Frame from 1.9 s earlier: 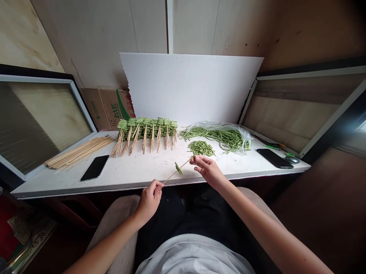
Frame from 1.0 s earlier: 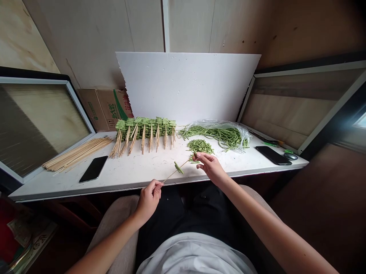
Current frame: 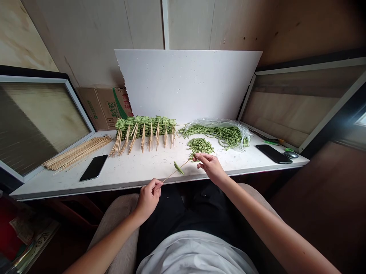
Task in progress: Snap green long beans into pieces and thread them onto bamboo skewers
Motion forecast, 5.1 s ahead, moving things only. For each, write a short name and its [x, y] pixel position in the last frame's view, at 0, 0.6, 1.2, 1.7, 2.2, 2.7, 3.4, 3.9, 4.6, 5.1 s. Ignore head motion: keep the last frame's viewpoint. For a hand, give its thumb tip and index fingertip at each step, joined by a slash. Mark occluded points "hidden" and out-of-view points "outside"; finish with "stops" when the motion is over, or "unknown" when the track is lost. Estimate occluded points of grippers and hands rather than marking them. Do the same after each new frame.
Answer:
short green bean piece: [194, 156] [193, 156] [193, 157] [192, 159] [191, 158] [191, 159] [187, 163] [179, 173] [175, 164] [177, 165]
right hand: [197, 155]/[194, 157] [196, 156]/[193, 157] [195, 156]/[193, 159] [193, 158]/[191, 161] [193, 158]/[190, 161] [193, 159]/[190, 162] [188, 165]/[186, 168] [181, 173]/[179, 175] [198, 160]/[195, 158] [198, 159]/[196, 161]

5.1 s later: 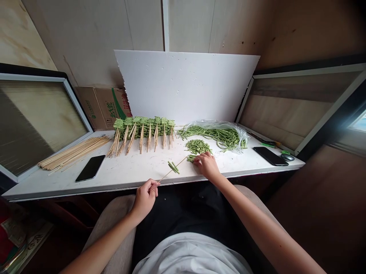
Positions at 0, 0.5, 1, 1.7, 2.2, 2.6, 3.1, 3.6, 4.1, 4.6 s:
short green bean piece: hidden [207, 151] [192, 156] [193, 158] [191, 158] [190, 158] [188, 160] [180, 169] stops
right hand: [196, 161]/[194, 163] [203, 149]/[204, 151] [195, 155]/[191, 155] [196, 157]/[192, 158] [194, 157]/[191, 159] [192, 159]/[189, 160] [188, 162]/[186, 163] [181, 170]/[180, 170] [196, 158]/[194, 157] [196, 157]/[194, 159]

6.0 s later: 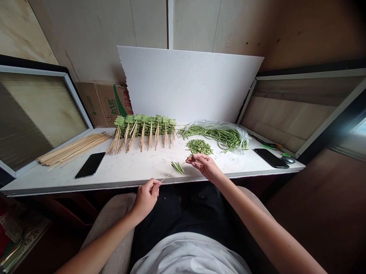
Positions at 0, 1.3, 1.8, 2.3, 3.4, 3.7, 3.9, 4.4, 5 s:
bamboo skewer with green bean pieces: [176, 170] [175, 173] [176, 171] [175, 169] [172, 177] stops
short green bean piece: [193, 158] [191, 162] [192, 159] [191, 156] [183, 165] [182, 168] [183, 165] [182, 170] [180, 170]
left hand: [159, 183]/[160, 188] [157, 184]/[158, 190] [156, 185]/[159, 191] [157, 183]/[160, 186] [154, 190]/[159, 193] [155, 187]/[160, 191] stops
right hand: [195, 155]/[192, 157] [193, 161]/[190, 163] [194, 160]/[192, 161] [193, 160]/[192, 158] [186, 168]/[186, 167] [185, 170]/[184, 169] [186, 168]/[185, 167] [183, 172]/[184, 172] [182, 172]/[183, 173]

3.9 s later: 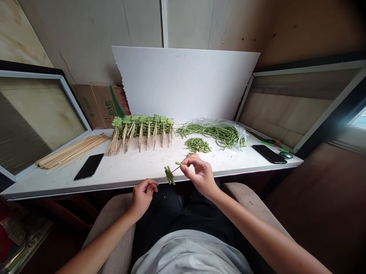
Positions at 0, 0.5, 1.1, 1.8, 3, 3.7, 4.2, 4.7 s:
short green bean piece: [180, 164] [178, 169] [177, 168] [170, 177] [176, 167] [176, 171] hidden hidden
right hand: [182, 167]/[182, 166] [180, 170]/[180, 170] [178, 171]/[180, 171] [173, 178]/[173, 177] [178, 170]/[178, 168] [177, 172]/[178, 173] [172, 177]/[172, 171] [173, 177]/[172, 175]

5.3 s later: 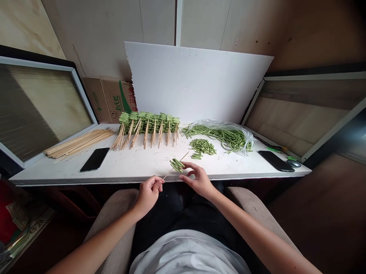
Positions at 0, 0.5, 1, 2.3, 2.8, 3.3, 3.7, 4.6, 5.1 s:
short green bean piece: hidden hidden [199, 154] [194, 156] [194, 157] [194, 158] [194, 159] [192, 158] [185, 165]
right hand: [181, 174]/[181, 163] [201, 156]/[199, 154] [199, 154]/[198, 155] [197, 156]/[193, 158] [197, 156]/[194, 158] [196, 158]/[194, 159] [195, 159]/[193, 160] [193, 158]/[191, 161] [187, 164]/[186, 167]

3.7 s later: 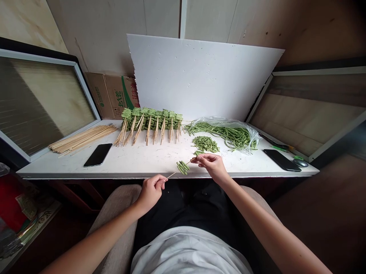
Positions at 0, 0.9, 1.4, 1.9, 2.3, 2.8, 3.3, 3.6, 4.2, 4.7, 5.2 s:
short green bean piece: [197, 157] [196, 156] [188, 163] [186, 164] hidden hidden hidden hidden hidden hidden hidden
right hand: [198, 157]/[196, 158] [197, 156]/[195, 159] [190, 162]/[189, 164] [188, 165]/[187, 166] [203, 151]/[201, 148] [201, 153]/[197, 152] [202, 154]/[200, 155] [200, 151]/[197, 152] [199, 153]/[195, 154] [199, 155]/[196, 156] [198, 158]/[196, 159]

